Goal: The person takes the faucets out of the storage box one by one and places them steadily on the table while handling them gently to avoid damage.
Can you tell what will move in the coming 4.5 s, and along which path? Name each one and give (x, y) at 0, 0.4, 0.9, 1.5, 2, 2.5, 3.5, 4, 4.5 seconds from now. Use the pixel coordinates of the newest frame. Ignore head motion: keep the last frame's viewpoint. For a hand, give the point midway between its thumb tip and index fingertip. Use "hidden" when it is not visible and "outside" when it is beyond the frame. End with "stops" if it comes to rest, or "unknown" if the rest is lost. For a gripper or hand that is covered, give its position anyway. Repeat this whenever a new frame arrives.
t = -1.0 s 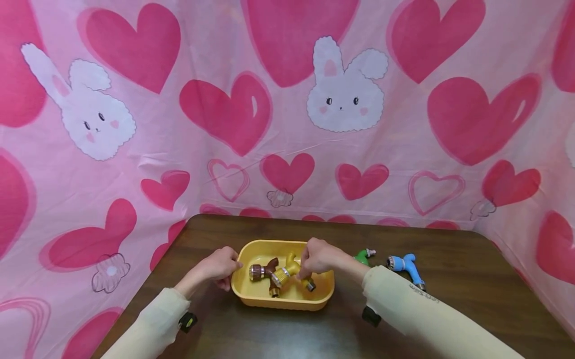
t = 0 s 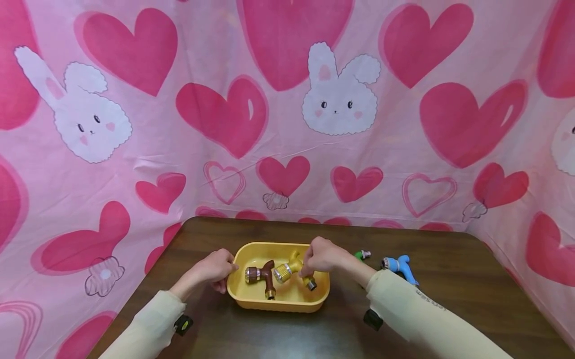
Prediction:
yellow faucet: (295, 267) (301, 266) (307, 265) (316, 264) (324, 264) (331, 265) (346, 272) (356, 277) (363, 281)
right hand: (302, 277) (309, 275) (316, 276) (324, 276) (333, 277) (339, 279) (353, 287) (362, 293) (371, 297)

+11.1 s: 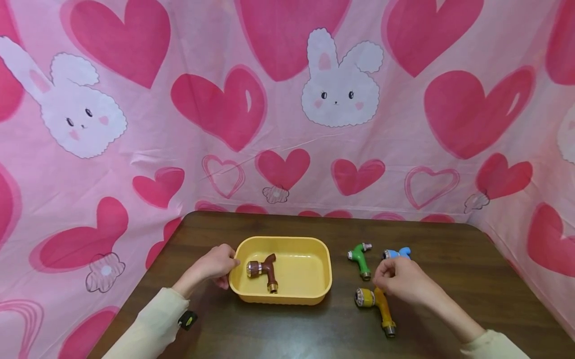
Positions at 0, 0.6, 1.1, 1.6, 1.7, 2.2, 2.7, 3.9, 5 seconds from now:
right hand: (378, 286) (372, 275) (367, 267) (360, 264) (357, 263) (348, 261) (340, 258) (317, 259) (304, 252)

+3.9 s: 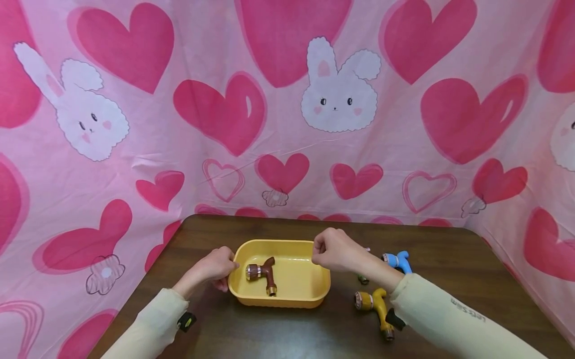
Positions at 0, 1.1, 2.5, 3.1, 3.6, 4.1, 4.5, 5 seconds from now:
right hand: (316, 262) (303, 255) (287, 256) (280, 257) (275, 262) (271, 271) (271, 279) (271, 283)

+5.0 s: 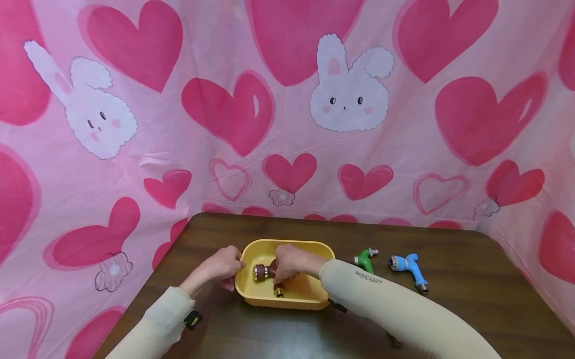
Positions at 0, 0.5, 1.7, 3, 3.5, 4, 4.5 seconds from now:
right hand: (277, 284) (288, 283) (289, 282) (289, 284) (289, 283) (290, 280) (291, 278)

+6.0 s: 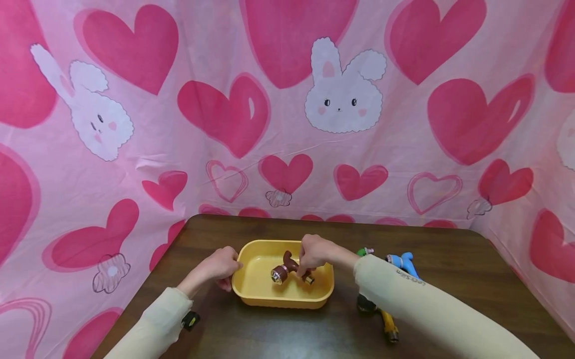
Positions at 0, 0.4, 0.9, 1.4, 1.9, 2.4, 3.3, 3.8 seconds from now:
brown faucet: (290, 266) (293, 267) (296, 267) (300, 266) (303, 266) (306, 264) (311, 267) (316, 264)
right hand: (301, 276) (304, 277) (307, 278) (311, 277) (314, 277) (317, 277) (324, 280) (328, 278)

